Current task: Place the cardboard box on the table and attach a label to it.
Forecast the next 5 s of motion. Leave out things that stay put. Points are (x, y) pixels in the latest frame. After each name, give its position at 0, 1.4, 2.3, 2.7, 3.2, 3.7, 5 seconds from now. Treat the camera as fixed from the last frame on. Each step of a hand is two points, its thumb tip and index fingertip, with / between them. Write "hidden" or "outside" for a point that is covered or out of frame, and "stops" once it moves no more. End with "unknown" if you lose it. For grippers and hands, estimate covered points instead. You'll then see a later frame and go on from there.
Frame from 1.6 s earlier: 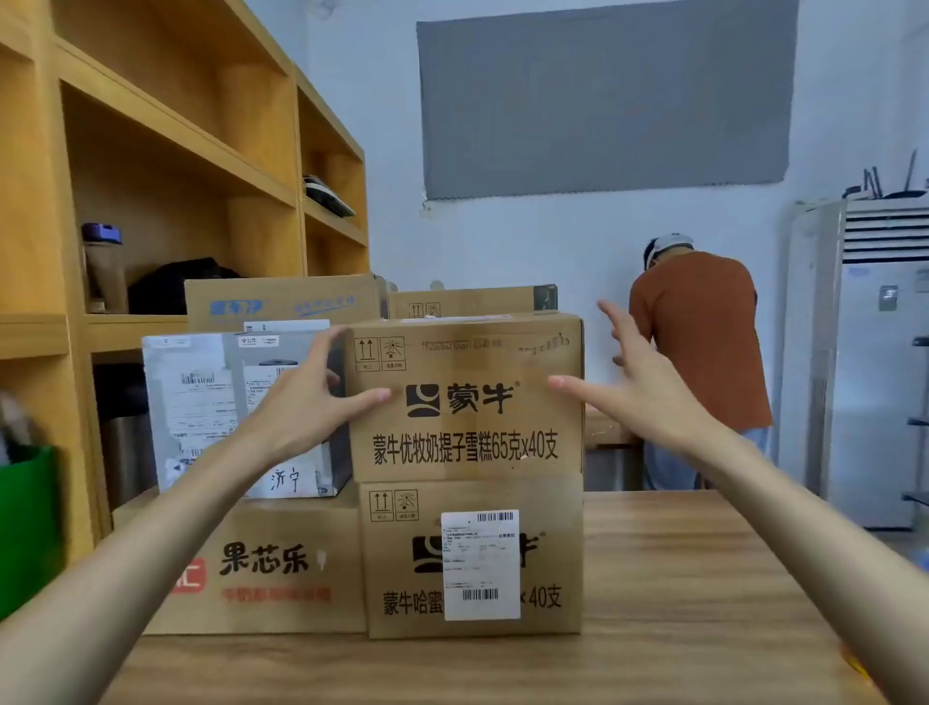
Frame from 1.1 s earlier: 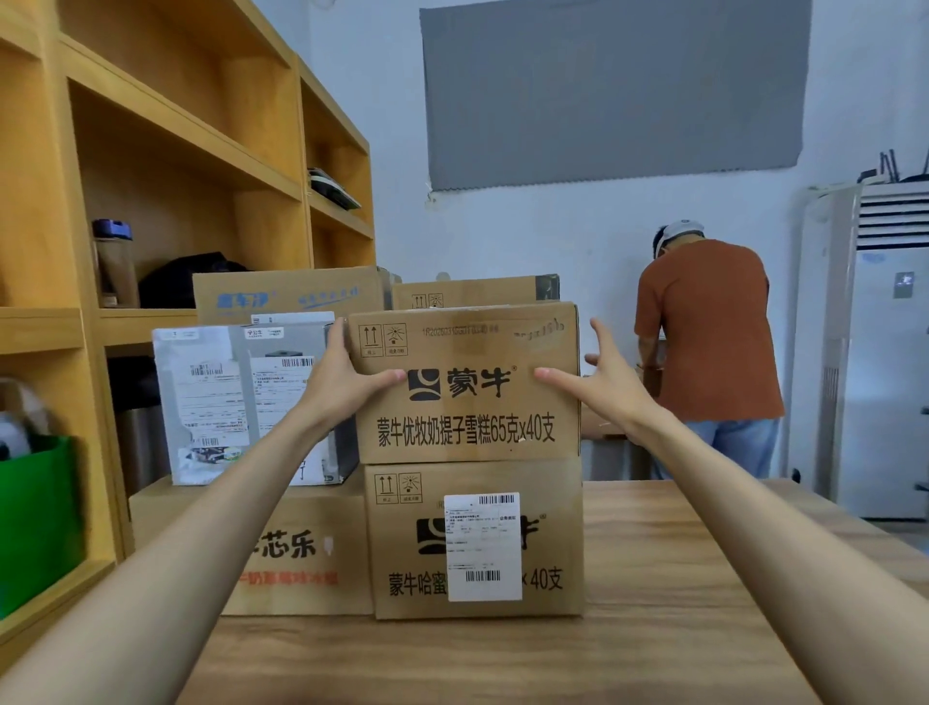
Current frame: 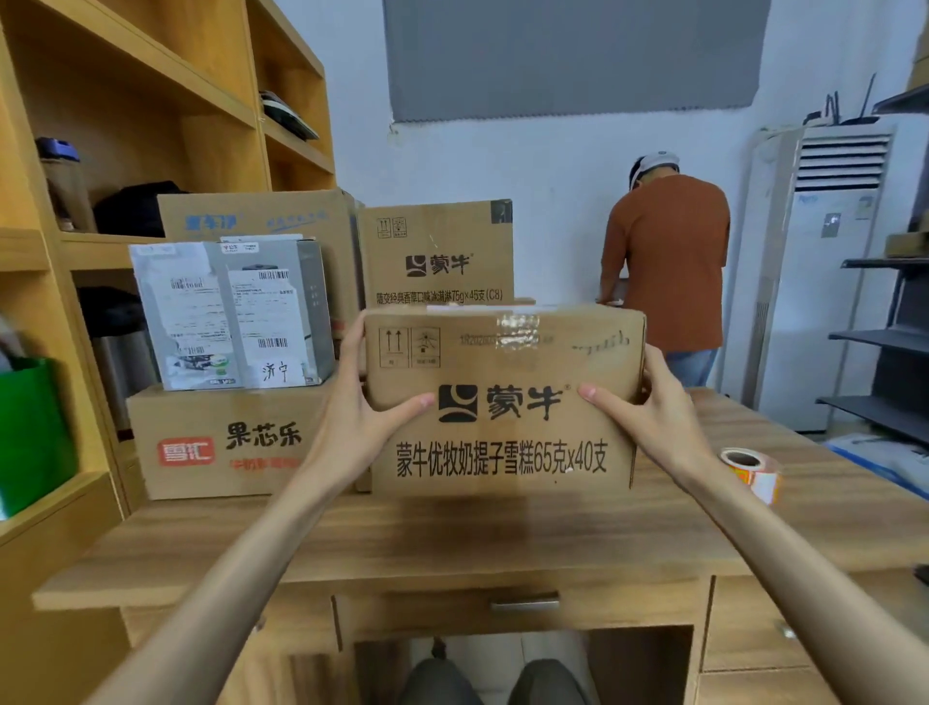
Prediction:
brown Mengniu cardboard box with shipping label on top: (502, 400) (509, 460) stops
roll of orange fragile stickers: (748, 475) (736, 463) (744, 478) (737, 490) stops
orange and yellow fragile sticker: hidden hidden hidden hidden (729, 497) (735, 512) (738, 513)
left hand: (435, 401)/(372, 306) (570, 490)/(563, 486) (740, 499)/(735, 485) (743, 511)/(722, 504) (698, 496)/(703, 480) (714, 501)/(723, 498) (719, 500)/(725, 498)
right hand: (583, 389)/(611, 346) (712, 477)/(722, 478) (730, 482)/(746, 488) (722, 489)/(734, 499) (740, 498)/(741, 486) (727, 500)/(736, 504) (746, 500)/(746, 506)

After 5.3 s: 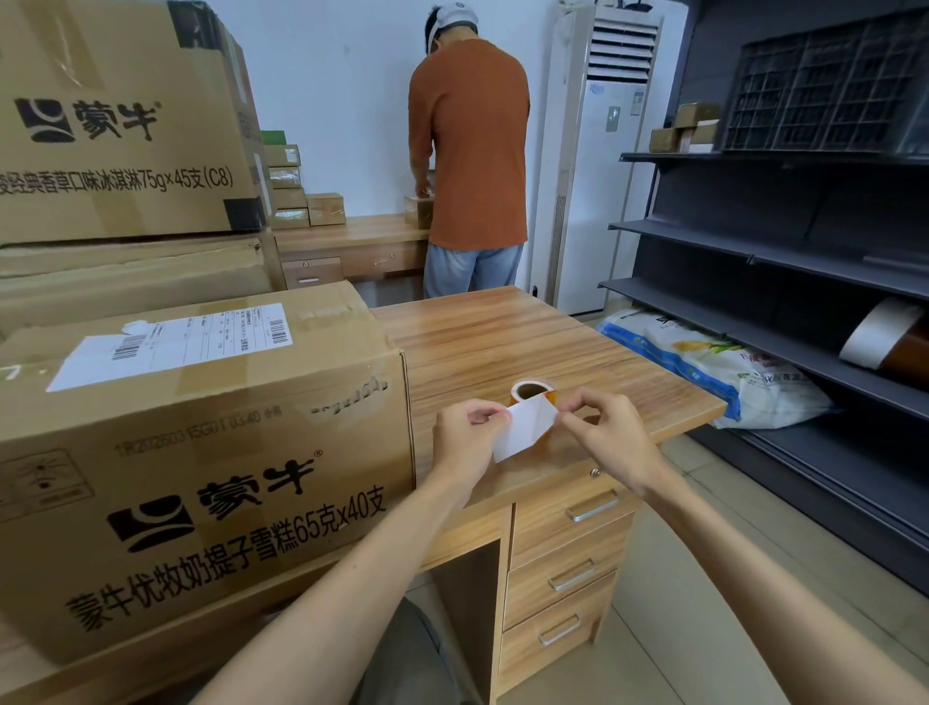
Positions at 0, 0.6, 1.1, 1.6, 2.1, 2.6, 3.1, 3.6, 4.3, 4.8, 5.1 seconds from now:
orange and yellow fragile sticker: (540, 416) (573, 402) (542, 397) (526, 354) (252, 384) outside outside outside outside (5, 476) (11, 474)
left hand: (504, 419)/(512, 416) (503, 409)/(505, 398) (533, 378)/(531, 395) (502, 350)/(507, 359) (228, 365)/(234, 382) outside outside outside outside (22, 491)/outside (16, 507)/outside
right hand: (559, 418)/(558, 424) (597, 403)/(600, 411) (551, 405)/(565, 415) (544, 347)/(544, 354) (294, 367)/(303, 374) (51, 479)/(89, 479) outside/(33, 484) (8, 478)/(52, 481) (14, 453)/(79, 409) (51, 481)/(120, 396) (86, 482)/(115, 393)

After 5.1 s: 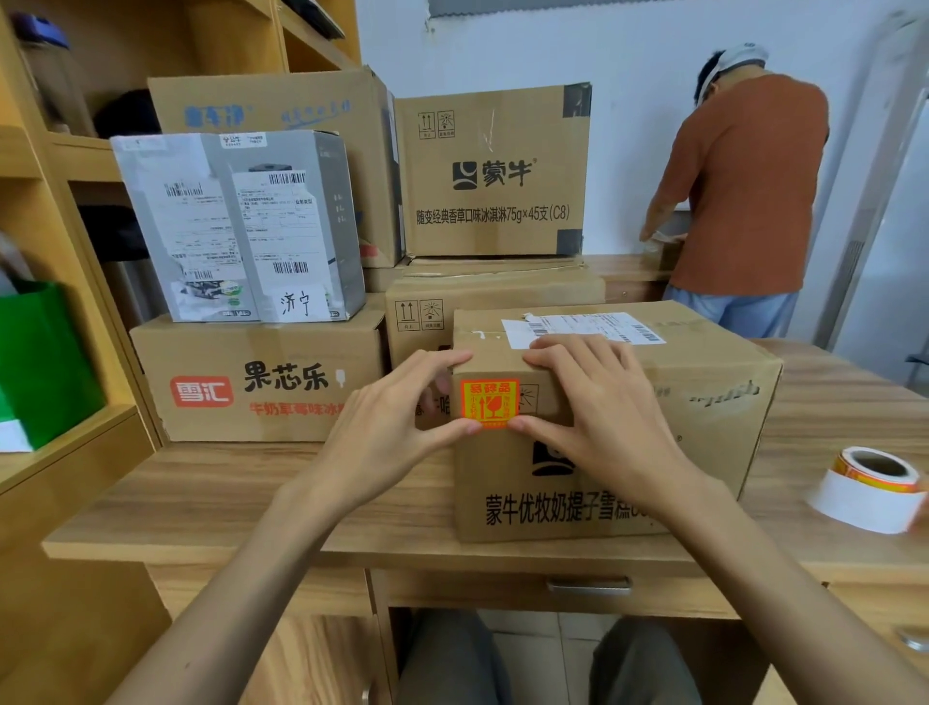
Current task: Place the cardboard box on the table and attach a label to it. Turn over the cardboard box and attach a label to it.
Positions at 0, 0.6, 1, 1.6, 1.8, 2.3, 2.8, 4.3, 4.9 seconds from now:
brown Mengniu cardboard box with shipping label on top: (613, 423) (613, 423) (613, 423) (618, 425) (649, 441) (733, 458) (744, 418) (674, 365) (674, 365)
roll of orange fragile stickers: (874, 487) (874, 487) (874, 487) (874, 487) (874, 487) (874, 487) (874, 487) (905, 480) (896, 470)
left hand: (479, 425)/(471, 353) (484, 419)/(471, 362) (480, 422)/(470, 366) (479, 393)/(481, 366) (502, 360)/(510, 329) (606, 360)/(599, 374) (659, 380)/(651, 328) (916, 487)/(924, 451) (854, 462)/(874, 434)
right hand: (512, 421)/(531, 363) (507, 417)/(534, 368) (514, 411)/(535, 370) (533, 398)/(537, 369) (588, 404)/(605, 383) (752, 469)/(792, 406) (868, 405)/(860, 339) outside/(915, 473) (864, 469)/(895, 468)

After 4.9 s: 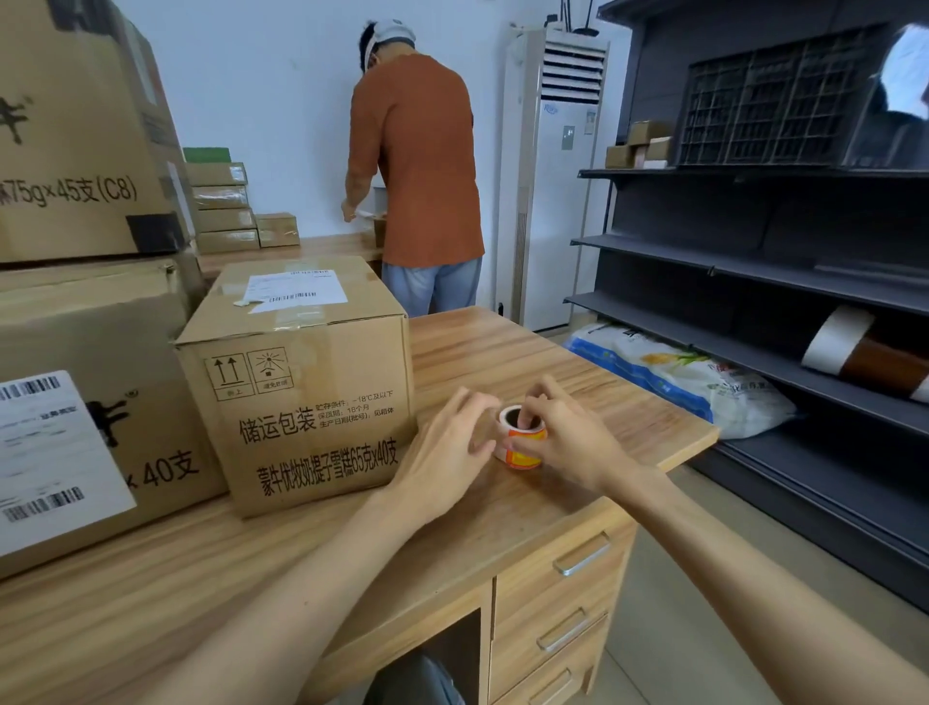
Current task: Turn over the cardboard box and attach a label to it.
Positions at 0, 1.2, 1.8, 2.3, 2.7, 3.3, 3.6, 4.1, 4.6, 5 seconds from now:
roll of orange fragile stickers: (523, 438) (523, 438) (522, 436) (521, 435) (524, 440) (522, 439) (523, 438) (523, 435) (481, 449) (481, 449)
orange and yellow fragile sticker: hidden (517, 459) (522, 459) (524, 458) (526, 466) (527, 464) (531, 449) (570, 462) (526, 427) (463, 403)
left hand: (493, 440)/(502, 409) (503, 447)/(516, 449) (510, 449)/(521, 449) (513, 450)/(525, 449) (512, 451)/(522, 453) (515, 445)/(528, 452) (495, 430)/(506, 442) (487, 427)/(502, 437) (508, 400)/(504, 425) (451, 412)/(456, 411)
right hand: (503, 442)/(525, 433) (510, 453)/(525, 461) (519, 449)/(528, 466) (525, 448)/(526, 464) (525, 453)/(529, 466) (534, 451)/(529, 463) (552, 456)/(539, 466) (601, 465)/(594, 482) (548, 430)/(553, 451) (480, 434)/(495, 454)

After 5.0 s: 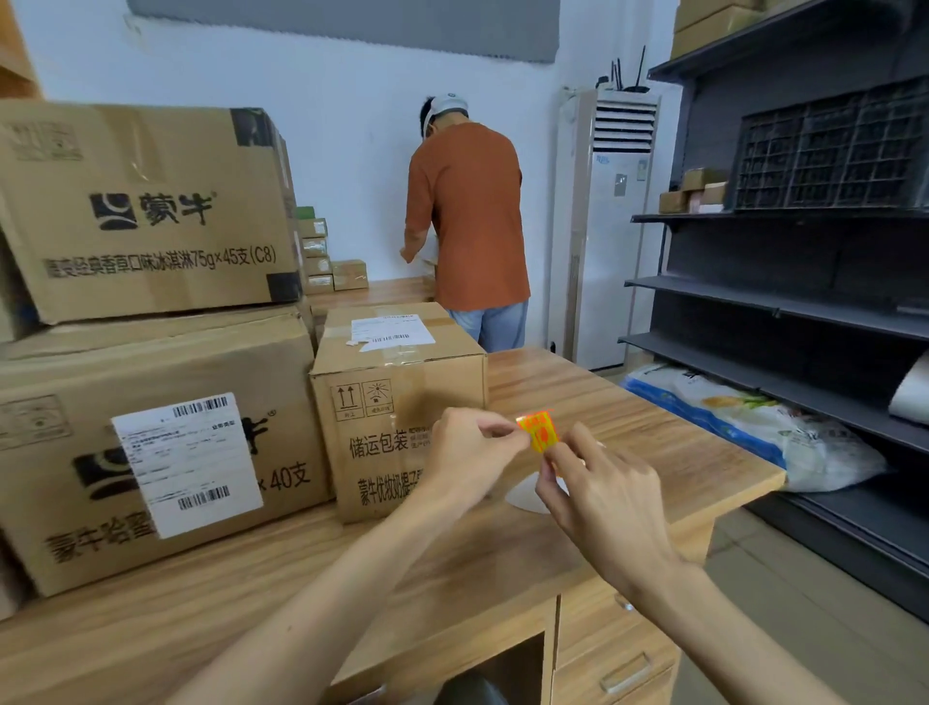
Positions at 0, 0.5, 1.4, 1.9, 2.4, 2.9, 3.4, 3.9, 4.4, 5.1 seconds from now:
orange and yellow fragile sticker: (537, 430) (428, 440) (357, 404) (358, 398) stops
left hand: (526, 437)/(530, 437) (406, 436)/(411, 442) (339, 395)/(336, 403) (337, 388)/(331, 404) (347, 377)/(340, 353) (334, 385)/(341, 365) (353, 416)/(341, 364) (334, 393)/(341, 368) (342, 421)/(341, 368) (328, 381)/(346, 355)
right hand: (553, 457)/(566, 475) (455, 438)/(458, 444) (375, 400)/(378, 411) (377, 391)/(384, 402) (370, 377)/(392, 359) (371, 379)/(389, 365) (364, 410)/(392, 366) (370, 385)/(392, 366) (378, 418)/(395, 367) (429, 376)/(433, 340)

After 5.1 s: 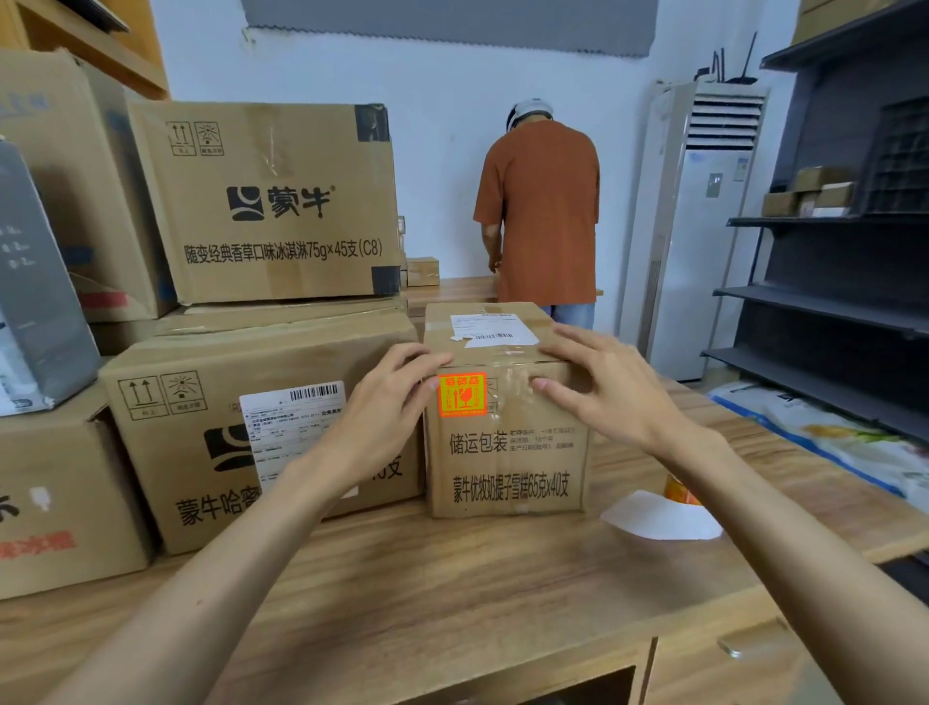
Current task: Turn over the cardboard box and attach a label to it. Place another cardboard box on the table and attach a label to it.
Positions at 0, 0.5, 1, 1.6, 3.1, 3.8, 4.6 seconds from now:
brown Mengniu cardboard box with shipping label on top: (505, 411) (547, 412) (547, 391) (592, 350) (604, 345) stops
brown Mengniu cardboard box with shipping label on its side: (264, 429) (264, 429) (264, 429) (264, 429) (302, 423) (381, 428) (407, 435)
left hand: (433, 376)/(450, 352) (489, 358)/(491, 346) (537, 383)/(498, 334) (535, 335)/(529, 306) (182, 360)/(152, 321) (258, 396)/(238, 345) (475, 436)/(470, 410)
right hand: (535, 379)/(538, 341) (546, 358)/(556, 346) (636, 316)/(667, 323) (650, 301)/(673, 309) (341, 354)/(368, 301) (448, 369)/(465, 322) (575, 400)/(583, 366)

